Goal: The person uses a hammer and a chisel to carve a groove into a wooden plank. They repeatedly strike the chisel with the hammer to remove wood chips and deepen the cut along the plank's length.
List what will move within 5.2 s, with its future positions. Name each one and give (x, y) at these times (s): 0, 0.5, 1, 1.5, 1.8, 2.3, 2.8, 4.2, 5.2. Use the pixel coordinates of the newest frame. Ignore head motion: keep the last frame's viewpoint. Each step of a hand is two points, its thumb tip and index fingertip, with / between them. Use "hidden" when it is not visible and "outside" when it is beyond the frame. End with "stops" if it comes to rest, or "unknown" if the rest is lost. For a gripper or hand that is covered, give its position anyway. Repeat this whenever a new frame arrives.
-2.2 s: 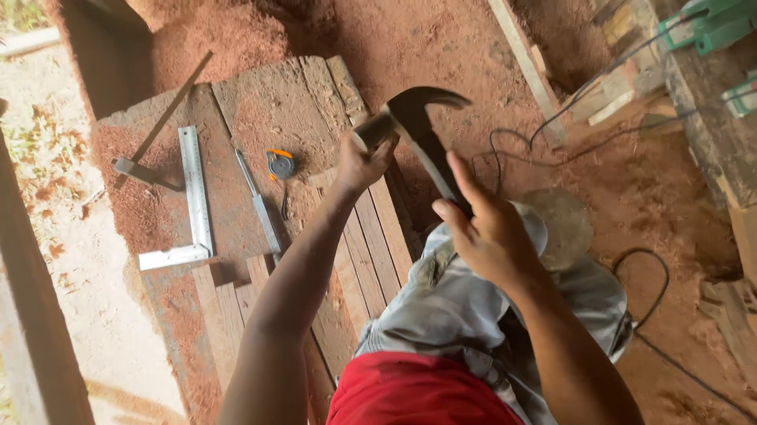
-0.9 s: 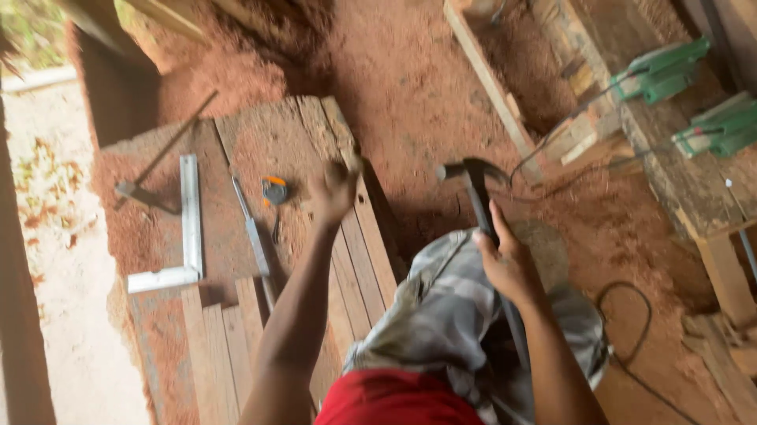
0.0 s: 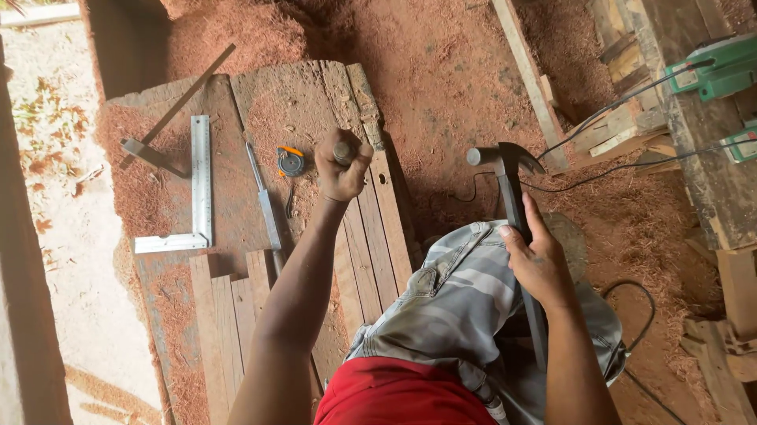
black claw hammer: (517, 218) (521, 219) (523, 218) (525, 216) (527, 214) (524, 214) (528, 214) (534, 218) (524, 215)
narrow chisel with wooden handle: (344, 153) (350, 145) (345, 134) (367, 103) (356, 106) (336, 132) (370, 106) (364, 207) (380, 199)
left hand: (364, 140)/(347, 153) (374, 140)/(351, 150) (371, 128)/(353, 138) (389, 95)/(377, 99) (376, 92)/(365, 94) (347, 110)/(343, 117) (394, 97)/(380, 101) (390, 217)/(375, 219) (411, 202)/(393, 205)
right hand: (502, 231)/(525, 193) (505, 230)/(531, 194) (508, 229)/(532, 195) (510, 228)/(535, 192) (511, 229)/(536, 192) (509, 226)/(534, 191) (511, 226)/(536, 191) (519, 229)/(544, 198) (507, 227)/(535, 197)

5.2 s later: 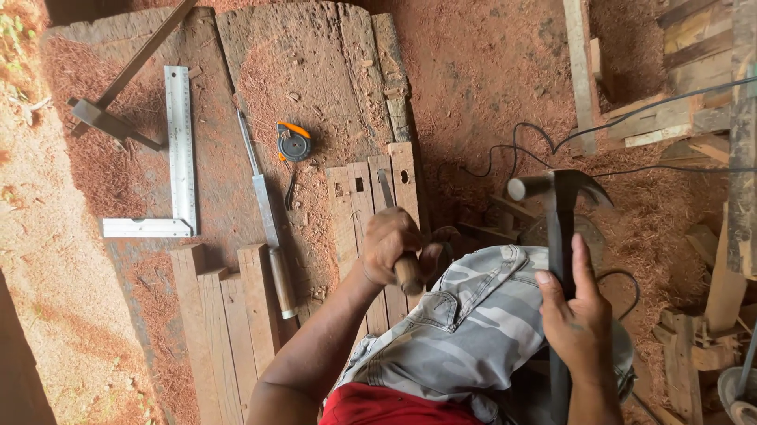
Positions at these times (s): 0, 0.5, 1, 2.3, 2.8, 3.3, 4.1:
black claw hammer: (562, 260) (436, 266) (627, 262) (550, 283) (552, 290) (542, 277) (538, 274)
narrow chisel with wooden handle: (396, 234) (387, 204) (379, 177) (364, 195) (349, 290) (238, 366) (330, 169)
left hand: (435, 242)/(413, 245) (410, 179)/(399, 179) (404, 171)/(386, 175) (395, 192)/(380, 210) (365, 273)/(360, 280) (274, 380)/(252, 328) (330, 147)/(326, 137)
right hand: (540, 273)/(576, 237) (446, 301)/(468, 260) (484, 287)/(510, 242) (535, 294)/(566, 257) (536, 304)/(567, 262) (529, 296)/(558, 252) (523, 289)/(556, 248)

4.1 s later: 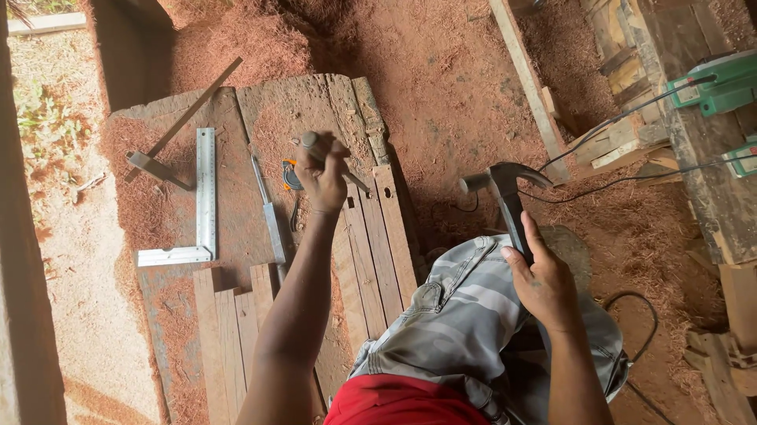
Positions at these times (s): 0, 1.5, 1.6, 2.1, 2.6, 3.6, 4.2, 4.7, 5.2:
black claw hammer: (517, 234) (523, 233) (514, 227) (401, 203) (407, 234) (516, 232) (517, 239) (516, 238) (507, 235)
narrow chisel with wooden handle: (332, 163) (323, 163) (325, 159) hidden hidden (344, 231) (346, 281) stops
wide chisel with metal-ringed handle: (279, 257) (279, 257) (279, 257) (279, 257) (279, 257) (279, 257) (291, 265) (299, 248) (337, 158)
left hand: (332, 144)/(328, 138) (328, 141)/(322, 146) (336, 140)/(331, 148) (377, 165)/(380, 157) (390, 164)/(384, 156) (353, 243)/(356, 245) (305, 295)/(315, 278) (299, 257)/(311, 252) (344, 130)/(330, 120)
right hand: (505, 248)/(529, 210) (509, 250)/(533, 212) (500, 244)/(524, 206) (409, 239)/(407, 183) (414, 247)/(419, 200) (507, 252)/(527, 213) (507, 257)/(526, 217) (506, 258)/(524, 218) (499, 257)/(519, 215)

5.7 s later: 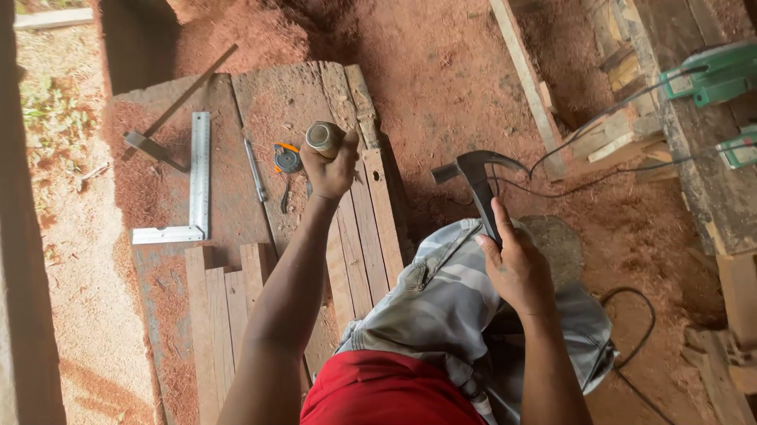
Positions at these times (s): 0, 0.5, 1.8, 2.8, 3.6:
black claw hammer: (488, 217) (490, 217) (491, 217) (379, 186) (436, 124)
wide chisel with metal-ringed handle: (332, 148) (336, 148) (345, 129) (337, 145) (346, 148)
left hand: (354, 131)/(350, 142) (359, 140)/(351, 144) (365, 127)/(358, 131) (368, 155)/(366, 150) (369, 150)/(362, 147)
right hand: (480, 236)/(501, 196) (480, 237)/(501, 197) (482, 237)/(503, 199) (391, 220)/(395, 172) (441, 181)/(463, 121)

